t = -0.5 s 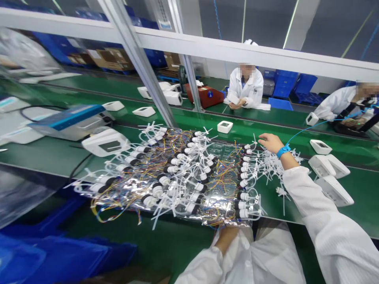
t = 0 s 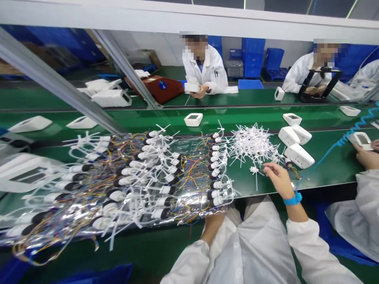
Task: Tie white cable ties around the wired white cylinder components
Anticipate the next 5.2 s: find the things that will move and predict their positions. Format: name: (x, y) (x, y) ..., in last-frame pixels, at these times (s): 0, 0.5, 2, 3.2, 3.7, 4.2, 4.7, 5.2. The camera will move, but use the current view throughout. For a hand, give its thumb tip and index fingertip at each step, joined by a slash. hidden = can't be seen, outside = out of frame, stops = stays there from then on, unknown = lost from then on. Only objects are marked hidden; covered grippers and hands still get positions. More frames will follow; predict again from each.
white and black cylinder with colored wires: hidden hidden (258, 181) (261, 183) (262, 181) (262, 178) (263, 175) (266, 172)
white cross-shaped tie with connector: (254, 170) (255, 171) (275, 173) (278, 167) (251, 171) (254, 185) (268, 181) (266, 185)
right hand: (265, 168)/(263, 166) (259, 176)/(256, 170) (279, 171)/(276, 173) (279, 165)/(276, 166) (251, 173)/(247, 173) (255, 186)/(250, 187) (269, 183)/(267, 186) (268, 185)/(266, 187)

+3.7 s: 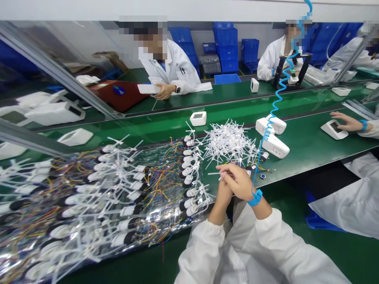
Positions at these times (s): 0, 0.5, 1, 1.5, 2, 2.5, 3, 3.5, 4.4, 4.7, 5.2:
white and black cylinder with colored wires: (239, 180) (238, 177) (238, 174) (239, 170) (233, 192) (232, 211) (232, 216) (231, 220) (229, 224) stops
white cross-shaped tie with connector: (221, 173) (227, 188) (245, 178) (243, 183) (254, 187) (244, 200) (241, 208) (241, 211) (244, 209) (244, 214) (244, 215)
right hand: (222, 174)/(218, 175) (228, 187)/(223, 190) (246, 181)/(245, 184) (246, 182)/(245, 185) (248, 189)/(245, 177) (237, 204)/(238, 199) (232, 209)/(233, 203) (238, 212)/(237, 204) (246, 203)/(246, 199) (246, 206)/(248, 197) (241, 216)/(241, 204)

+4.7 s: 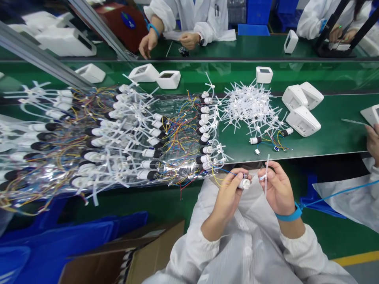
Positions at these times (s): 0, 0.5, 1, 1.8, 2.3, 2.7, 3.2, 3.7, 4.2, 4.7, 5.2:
white and black cylinder with colored wires: (244, 184) (246, 185) (245, 185) (242, 185) (239, 182) (251, 190) (253, 191) (244, 178) stops
white cross-shaped tie with connector: (264, 178) (262, 179) (260, 179) (260, 171) (266, 177) (271, 172) (271, 174) (273, 172) (266, 172) stops
left hand: (244, 173)/(245, 174) (247, 174)/(245, 176) (247, 173)/(245, 175) (242, 169)/(244, 175) (235, 165)/(241, 173) (253, 175)/(257, 177) (257, 178)/(262, 180) (241, 165)/(247, 170) stops
right hand: (267, 172)/(266, 165) (258, 180)/(258, 169) (253, 181)/(255, 171) (251, 175)/(252, 173) (252, 179)/(255, 179) (259, 173)/(262, 176) (258, 176)/(254, 176) (257, 174)/(256, 173) (251, 177)/(251, 177) (249, 178)/(250, 178) (248, 179)/(249, 180)

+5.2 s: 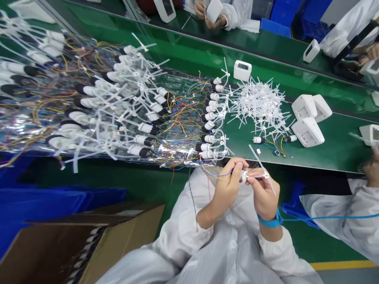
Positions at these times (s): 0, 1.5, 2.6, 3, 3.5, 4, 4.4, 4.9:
white and black cylinder with colored wires: (243, 176) (244, 175) (245, 175) (243, 180) (246, 186) (246, 179) (246, 182) (247, 186)
white cross-shaped tie with connector: (266, 175) (268, 179) (269, 176) (270, 180) (272, 193) (270, 172) (274, 180) (277, 190)
left hand: (244, 161)/(247, 170) (243, 165)/(247, 165) (252, 172)/(247, 172) (252, 187)/(245, 177) (254, 195)/(248, 185) (250, 178)/(247, 179) (252, 189)/(248, 180) (254, 196)/(251, 184)
right hand: (247, 178)/(248, 179) (252, 178)/(250, 179) (253, 176)/(252, 177) (253, 182)/(252, 183) (256, 190)/(253, 188) (257, 181)/(255, 181) (258, 182)/(255, 182) (258, 186)/(255, 187)

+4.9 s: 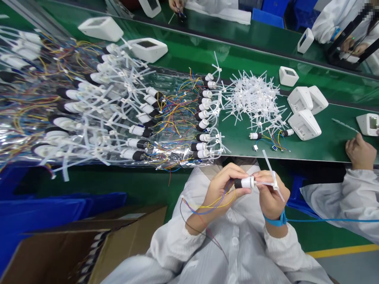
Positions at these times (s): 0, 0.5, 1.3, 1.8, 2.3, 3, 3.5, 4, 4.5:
white and black cylinder with colored wires: (245, 183) (242, 178) (233, 181) (233, 177) (241, 180) (230, 180) stops
white cross-shaped tie with connector: (275, 185) (265, 178) (257, 183) (250, 187) (260, 192) (249, 188) hidden hidden hidden
left hand: (252, 192)/(248, 181) (248, 185)/(245, 176) (233, 174)/(236, 169) (234, 165)/(229, 155) (245, 167)/(239, 156) (232, 167)/(229, 164) (231, 173)/(231, 171) (237, 176)/(240, 176) (241, 179)/(244, 179)
right hand: (256, 182)/(253, 183) (262, 174)/(258, 174) (236, 184)/(236, 180) (260, 171)/(247, 172) (275, 172)/(259, 183) (252, 171)/(249, 169) (241, 177)/(237, 174) (242, 177)/(239, 180) (245, 180)/(241, 181)

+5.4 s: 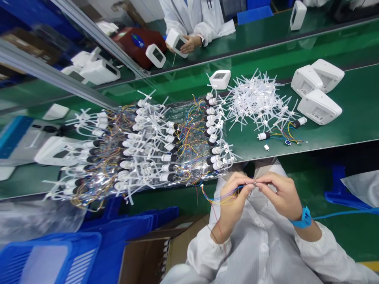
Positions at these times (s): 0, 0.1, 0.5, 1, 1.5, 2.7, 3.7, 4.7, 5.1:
white and black cylinder with colored wires: (247, 189) (247, 191) (247, 191) (250, 190) (251, 192) (252, 188) (248, 182) (215, 129) (168, 84)
white cross-shaped tie with connector: hidden hidden hidden hidden hidden hidden (272, 176) (174, 89) (145, 64)
left hand: (253, 184)/(255, 184) (254, 186)/(256, 185) (256, 187)/(259, 184) (256, 185)/(258, 185) (259, 187)/(263, 188) (258, 184)/(260, 185) (243, 176)/(242, 178) (235, 209)/(202, 180) (226, 187)/(230, 179)
right hand: (257, 184)/(254, 186) (258, 185)/(254, 188) (259, 185)/(255, 187) (261, 185)/(258, 187) (264, 187)/(260, 188) (263, 186)/(259, 187) (248, 189)/(244, 182) (205, 131)/(215, 127) (165, 91)/(172, 93)

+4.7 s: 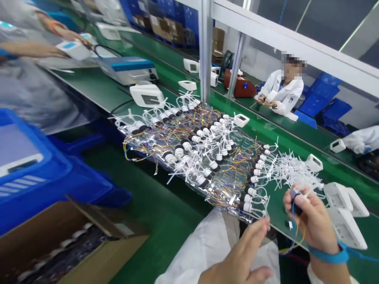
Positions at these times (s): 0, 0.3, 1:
white and black cylinder with colored wires: (298, 197) (262, 136) (234, 141)
white cross-shaped tie with connector: (269, 144) (263, 122) hidden
left hand: (271, 279)/(266, 226) (234, 236)/(241, 230) (233, 224)/(236, 228)
right hand: (294, 194)/(292, 192) (258, 138)/(258, 139) (234, 141)/(234, 139)

